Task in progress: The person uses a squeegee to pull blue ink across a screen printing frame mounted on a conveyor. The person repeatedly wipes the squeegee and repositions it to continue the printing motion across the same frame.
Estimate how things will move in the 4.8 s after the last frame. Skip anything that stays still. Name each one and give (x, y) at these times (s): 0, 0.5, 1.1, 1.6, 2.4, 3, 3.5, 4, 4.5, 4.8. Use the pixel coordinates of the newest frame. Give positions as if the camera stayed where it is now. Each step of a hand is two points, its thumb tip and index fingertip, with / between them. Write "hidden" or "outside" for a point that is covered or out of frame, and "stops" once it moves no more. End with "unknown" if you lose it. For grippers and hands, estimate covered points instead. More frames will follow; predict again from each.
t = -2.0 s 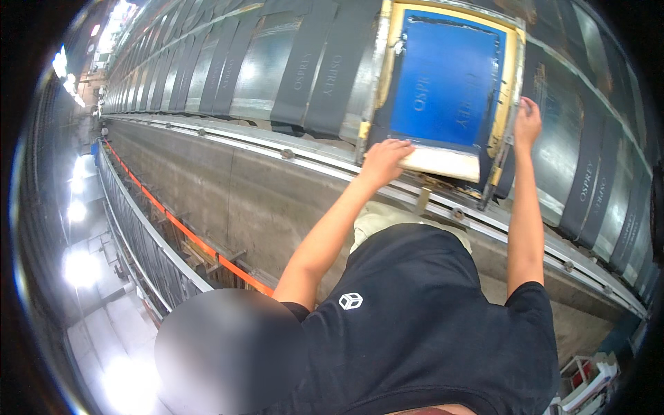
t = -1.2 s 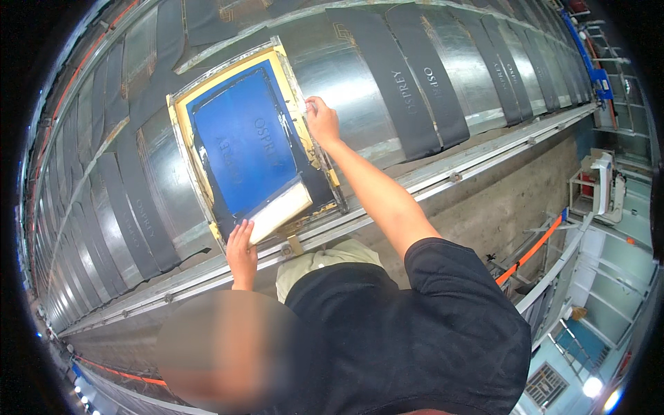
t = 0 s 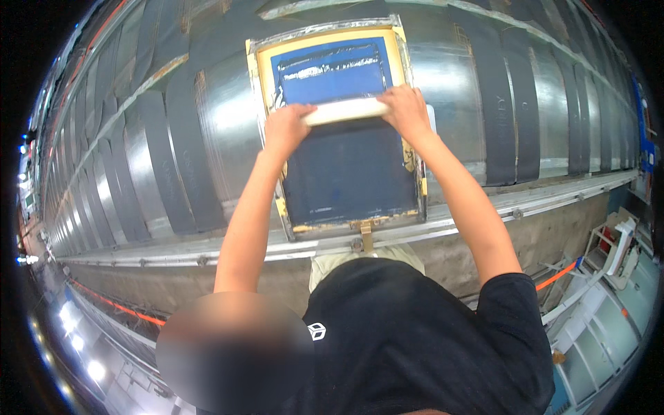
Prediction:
screen printing frame with blue mesh: (339, 124) (339, 124) (339, 124) (339, 124) (339, 124) (342, 131) (233, 158) (176, 175) (184, 175) (179, 171)
squeegee with pale wooden handle: (344, 110) (352, 165) (346, 108) (354, 175) (344, 123) (358, 191) (274, 206) (208, 220) (213, 237) (189, 172)
left hand: (303, 124)/(314, 108) (308, 175)/(319, 159) (307, 120)/(314, 108) (308, 188)/(321, 170) (305, 135)/(313, 118) (319, 205)/(329, 188) (245, 228)/(246, 209) (190, 238)/(189, 222) (193, 247)/(192, 235) (171, 189)/(169, 175)
right hand: (386, 115)/(380, 100) (392, 162)/(385, 145) (386, 109)/(380, 98) (395, 172)/(386, 156) (385, 122)/(379, 109) (420, 93)/(424, 87) (316, 99)/(320, 95) (232, 134)/(235, 130) (234, 129)/(239, 123) (232, 139)/(239, 130)

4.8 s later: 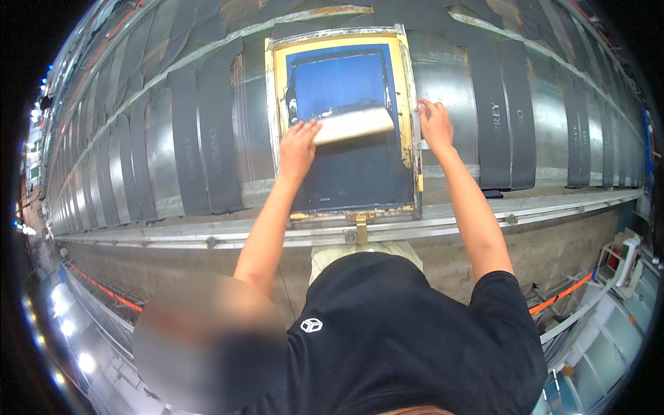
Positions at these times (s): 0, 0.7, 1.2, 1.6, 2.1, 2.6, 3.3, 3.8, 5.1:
screen printing frame with blue mesh: (343, 120) (343, 120) (343, 120) (343, 120) (343, 120) (343, 120) (343, 120) (342, 127) (212, 154)
squeegee with pale wooden handle: (351, 127) (350, 146) (346, 97) (346, 75) (351, 187) (344, 54) (357, 193) (359, 193) (227, 223)
left hand: (308, 143)/(319, 123) (310, 153)/(322, 140) (307, 110)/(315, 96) (312, 89)/(317, 76) (309, 197)/(321, 180) (309, 67)/(314, 56) (314, 198)/(327, 186) (317, 206)/(328, 188) (203, 230)/(207, 215)
right hand: (418, 108)/(421, 102) (389, 150)/(383, 136) (384, 101)/(381, 88) (380, 80)/(380, 71) (391, 187)/(384, 173) (376, 58)/(380, 50) (393, 193)/(390, 178) (419, 93)/(420, 89) (268, 116)/(272, 113)

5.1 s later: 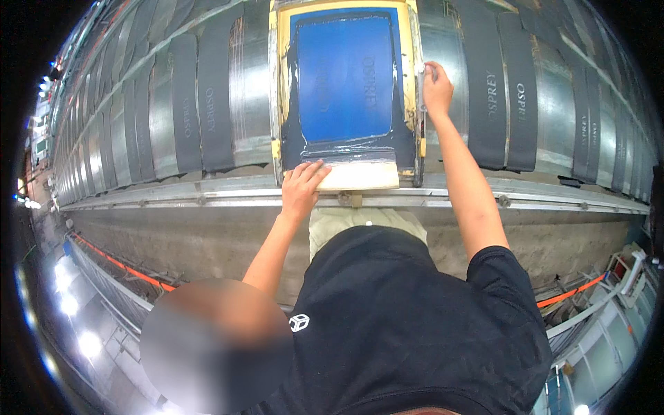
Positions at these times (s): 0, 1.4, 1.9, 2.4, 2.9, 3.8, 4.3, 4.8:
screen printing frame with blue mesh: (348, 88) (347, 80) (347, 80) (347, 80) (347, 80) (347, 80) (343, 85) (217, 104)
squeegee with pale wooden handle: (356, 176) (352, 111) (352, 28) (352, 152) (352, 20) (355, 152) (355, 155) (229, 161)
left hand: (312, 182)/(329, 163) (308, 118)/(321, 103) (315, 36)/(321, 27) (309, 156)/(322, 143) (316, 29)/(320, 20) (315, 156)/(324, 146) (313, 170)/(322, 150) (206, 179)/(208, 162)
right hand: (430, 66)/(430, 64) (396, 111)/(388, 98) (384, 33)/(385, 24) (395, 157)/(387, 141) (385, 25)/(386, 18) (389, 155)/(391, 133) (432, 56)/(431, 53) (277, 74)/(279, 71)

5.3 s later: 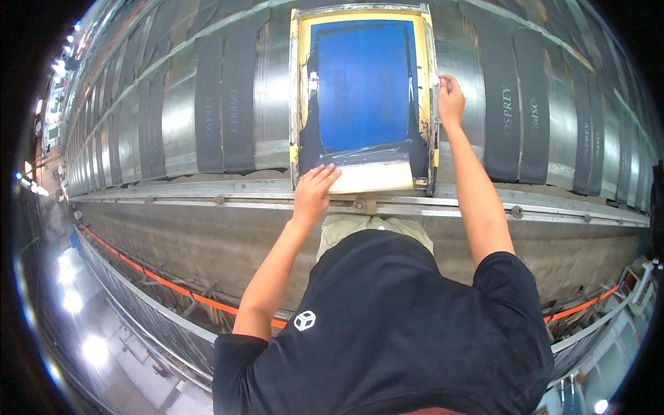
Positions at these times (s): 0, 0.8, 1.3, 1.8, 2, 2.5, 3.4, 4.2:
squeegee with pale wooden handle: (369, 178) (369, 48) (367, 111) (366, 78) (365, 30) (370, 98) (372, 26) (368, 162)
left hand: (324, 190)/(339, 170) (327, 58)/(338, 45) (325, 115)/(340, 103) (326, 87)/(336, 75) (330, 42)/(336, 32) (329, 102)/(340, 92) (333, 35)/(339, 26) (328, 161)/(339, 152)
right hand: (443, 80)/(441, 77) (414, 55)/(416, 35) (409, 115)/(403, 104) (407, 82)/(402, 70) (398, 36)/(401, 31) (409, 106)/(404, 92) (403, 34)/(405, 25) (401, 169)/(403, 150)

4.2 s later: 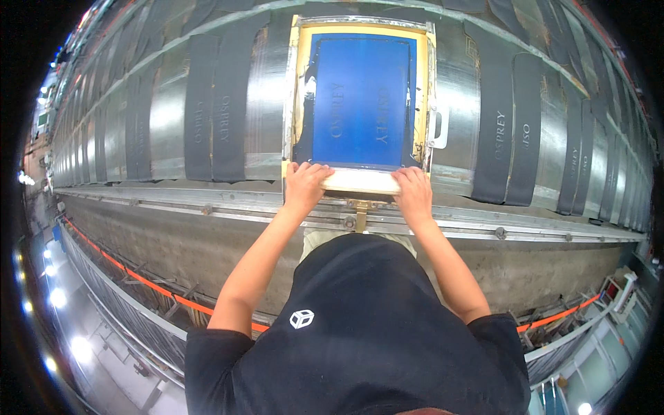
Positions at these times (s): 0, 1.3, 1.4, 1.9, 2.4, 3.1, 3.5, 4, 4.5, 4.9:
screen printing frame with blue mesh: (360, 109) (222, 116) stops
squeegee with pale wooden handle: (360, 181) (225, 179) (221, 181) (225, 145) (222, 69) (216, 139) (231, 59) (215, 161) (218, 83) (227, 64)
left hand: (320, 177)/(331, 169) (199, 189)/(204, 172) (196, 192)/(202, 177) (197, 152)/(203, 138) (199, 78)/(205, 69) (192, 144)/(198, 133) (205, 71)/(209, 63) (193, 160)/(199, 153) (196, 93)/(200, 83) (205, 74)/(209, 66)
right hand: (392, 189)/(395, 170) (280, 92)/(284, 90) (282, 90)/(286, 89) (282, 92)/(288, 89) (248, 70)/(251, 59) (247, 139)/(238, 125) (251, 61)/(257, 51) (238, 157)/(236, 151) (245, 83)/(246, 75) (252, 65)/(259, 58)

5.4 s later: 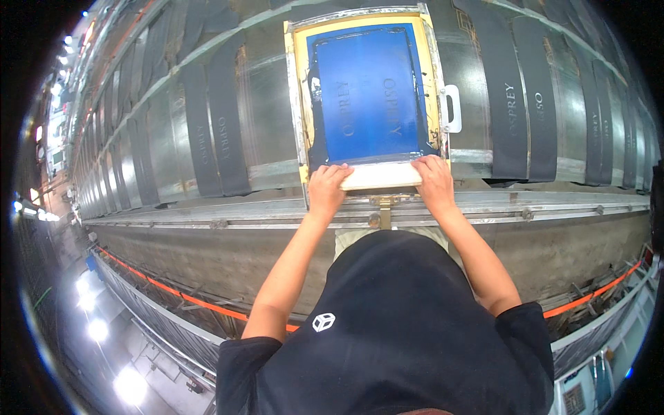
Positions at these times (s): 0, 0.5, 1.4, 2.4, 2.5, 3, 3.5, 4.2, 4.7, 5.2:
screen printing frame with blue mesh: (368, 102) (365, 104) (219, 140) (205, 140) stops
squeegee with pale wooden handle: (381, 175) (384, 176) (239, 191) (217, 94) (219, 91) (231, 185) (218, 85) (230, 187) (220, 80) (227, 110)
left hand: (339, 178)/(350, 169) (342, 187)/(349, 170) (217, 206)/(221, 190) (200, 108)/(206, 97) (201, 106)/(207, 94) (212, 190)/(218, 179) (201, 103)/(204, 91) (210, 190)/(214, 181) (203, 96)/(206, 85) (207, 122)/(212, 110)
right hand: (415, 179)/(414, 161) (446, 71)/(447, 67) (275, 105)/(279, 101) (232, 92)/(231, 76) (242, 89)/(242, 77) (254, 186)/(244, 175) (238, 80)/(236, 72) (256, 190)/(246, 177) (241, 75)/(240, 66) (248, 108)/(245, 97)

